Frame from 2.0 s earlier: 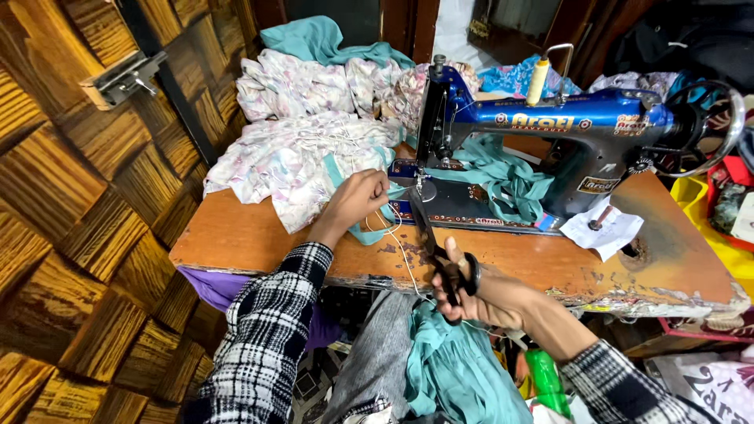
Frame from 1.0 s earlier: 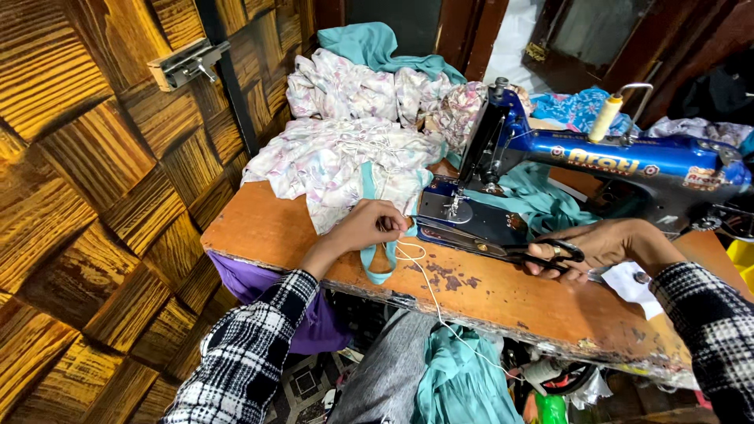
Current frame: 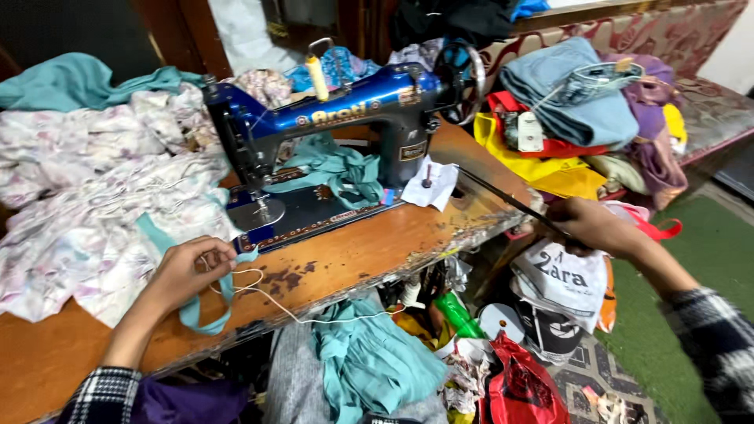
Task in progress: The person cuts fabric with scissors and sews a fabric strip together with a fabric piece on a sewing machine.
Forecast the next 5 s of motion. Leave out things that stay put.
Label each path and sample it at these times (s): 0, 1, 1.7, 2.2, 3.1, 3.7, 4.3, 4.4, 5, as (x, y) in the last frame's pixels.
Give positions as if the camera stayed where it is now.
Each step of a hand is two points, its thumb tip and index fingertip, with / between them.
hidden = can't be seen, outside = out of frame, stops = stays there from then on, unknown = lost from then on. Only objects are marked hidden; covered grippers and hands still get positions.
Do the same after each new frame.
black tailor scissors: (533, 213) (428, 184) stops
teal fabric strip: (200, 323) (294, 254) (338, 280) (294, 278) (327, 258) (311, 264) (297, 268) (296, 269) (289, 276)
white cord: (283, 309) (286, 307) (280, 298) (252, 266) (260, 276) (248, 273) (214, 292) (223, 286) (236, 308)
left hand: (233, 264)/(236, 260) (260, 281)/(279, 253) (164, 363)/(183, 368) (231, 235)/(230, 231) (224, 292)/(238, 300) (177, 184)/(149, 205) (201, 256)/(210, 258) (199, 220)/(174, 214) (244, 269)/(246, 266)
right hand: (531, 224)/(558, 235) (339, 248)/(320, 249) (422, 196)/(417, 200) (284, 249)/(273, 260) (330, 208)/(322, 223) (283, 246)/(275, 260) (281, 227)/(280, 245) (279, 230)/(280, 246) (275, 230)/(272, 245)

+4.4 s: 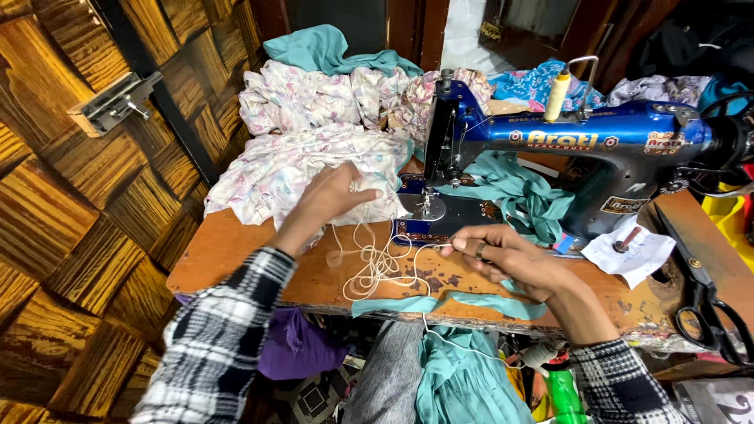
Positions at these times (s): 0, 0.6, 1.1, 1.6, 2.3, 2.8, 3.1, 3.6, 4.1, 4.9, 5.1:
teal fabric strip: (485, 302) (485, 310) (517, 319) (520, 324) (496, 313) stops
white cord: (379, 266) (386, 293) (385, 292) (386, 294) (406, 353) (434, 331) (442, 329) (419, 297) (395, 291) (364, 285) (355, 283)
white floral fabric piece: (306, 168) (306, 168) (306, 168) (306, 168) (302, 177) (310, 194) (291, 188) (302, 197) (239, 204) (280, 250) (290, 265)
left hand: (380, 199)/(360, 185) (405, 261)/(405, 258) (404, 231)/(394, 264) (427, 241)/(434, 242) (396, 226)/(385, 196) (250, 136)/(207, 111) (376, 218)/(347, 199) (288, 178)/(288, 179) (125, 66)/(134, 73) (291, 201)/(290, 182) (318, 212)/(330, 197)
right hand: (454, 241)/(448, 256) (450, 240)/(439, 251) (512, 237)/(512, 236) (460, 245)/(445, 239) (474, 230)/(461, 249) (497, 243)/(485, 218) (494, 242)/(484, 237) (373, 238)/(376, 234) (363, 229)/(354, 230) (329, 316)/(317, 313) (361, 232)/(353, 220)

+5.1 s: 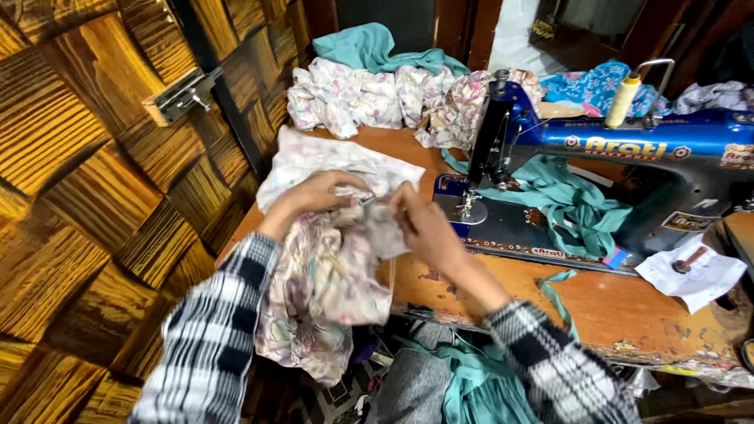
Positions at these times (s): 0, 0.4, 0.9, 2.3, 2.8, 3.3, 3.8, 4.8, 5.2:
white cord: (392, 277) hidden hidden (527, 334) (529, 319) (530, 305) (532, 292) hidden hidden
white floral fabric piece: (330, 253) (322, 242) (344, 261) (383, 244) (394, 285) (400, 277) (388, 282) (400, 282) (399, 278)
left hand: (358, 204)/(371, 190) (316, 166)/(320, 174) (329, 186)/(321, 168) (300, 88)/(320, 16) (336, 203)/(316, 179) (425, 210)/(440, 200) (420, 221)/(427, 194) (428, 225)/(424, 216) (440, 213)/(445, 172)
right hand: (401, 226)/(393, 213) (335, 312)/(308, 272) (379, 274)/(368, 240) (532, 243)/(521, 244) (549, 254)/(536, 229) (539, 314)/(508, 303) (501, 218)/(496, 207) (469, 259)/(449, 242) (477, 271)/(454, 249)

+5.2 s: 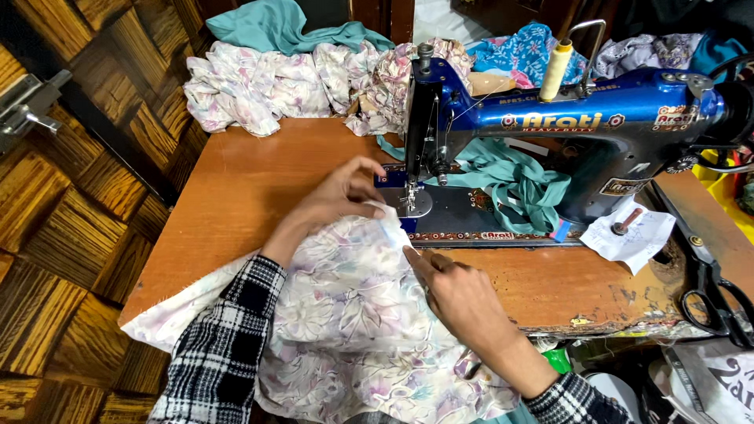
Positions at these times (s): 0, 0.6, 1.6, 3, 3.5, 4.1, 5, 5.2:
white cord: hidden hidden (466, 277) (487, 335) (501, 317) (505, 318) (544, 314) (542, 315)
white floral fabric piece: (348, 312) (359, 333) (353, 302) (351, 298) (319, 296) (315, 347) stops
long teal fabric strip: hidden hidden hidden hidden hidden (483, 180) (478, 226) (442, 223)
left hand: (384, 220)/(382, 172) (405, 231)/(397, 178) (400, 241)/(416, 219) (269, 297)/(243, 261) (270, 182)/(269, 154) (450, 198)/(474, 164) (441, 250)/(441, 254) (344, 234)/(345, 226)
right hand: (432, 280)/(405, 257) (448, 271)/(424, 231) (452, 169)/(439, 172) (451, 267)/(411, 244) (413, 285)/(395, 250) (433, 292)/(429, 297) (545, 231)/(527, 203) (543, 233)/(530, 203)

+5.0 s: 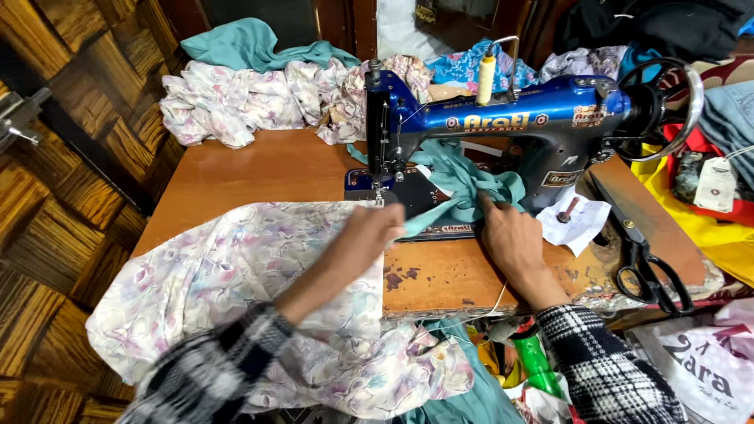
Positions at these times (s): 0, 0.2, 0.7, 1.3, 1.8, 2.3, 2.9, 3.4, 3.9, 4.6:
white cord: (500, 297) (500, 299) (501, 302) (488, 313) (444, 298) (443, 301) (422, 328) (395, 272) (388, 280) (394, 284)
long teal fabric strip: (430, 216) (399, 214) (268, 160) (305, 246) (339, 274) (369, 261) (373, 263) (359, 259) (363, 264) (366, 275)
left hand: (399, 239)/(400, 242) (311, 227)/(312, 220) (39, 151)/(41, 150) (257, 221)/(266, 224) (354, 211)/(362, 190) (388, 208)/(392, 198) (393, 192)/(399, 185) (369, 181)/(369, 153) (386, 190)/(389, 172) (389, 195)/(393, 184)
right hand: (497, 222)/(480, 198) (496, 224)/(485, 199) (497, 226)/(502, 199) (424, 251)/(425, 244) (371, 257)/(358, 261) (399, 204)/(406, 177) (384, 218)/(401, 199) (395, 326)/(390, 335) (369, 218)/(389, 187) (386, 204)/(387, 205)

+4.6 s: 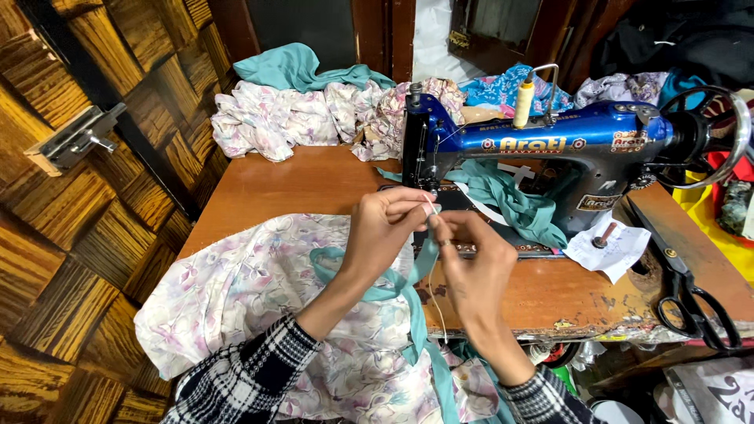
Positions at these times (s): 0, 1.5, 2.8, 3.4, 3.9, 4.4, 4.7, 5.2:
white cord: (434, 297) (454, 325) (427, 349) (446, 321) (453, 338) (412, 298) (415, 301) (435, 296)
long teal fabric strip: (406, 286) (411, 289) (415, 327) (414, 331) (402, 325) (399, 321) (402, 323) (410, 336)
left hand: (432, 210)/(435, 200) (412, 223)/(413, 203) (421, 231)/(420, 209) (398, 237)/(401, 214) (382, 229)/(386, 206) (403, 236)/(407, 215) (406, 230)/(405, 210) (408, 220)/(410, 203)
right hand: (429, 218)/(430, 219) (411, 245)/(421, 226) (428, 237)/(420, 236) (431, 294)/(420, 294) (393, 284)/(395, 256) (410, 242)/(392, 228) (410, 250)/(409, 243) (415, 234)/(417, 232)

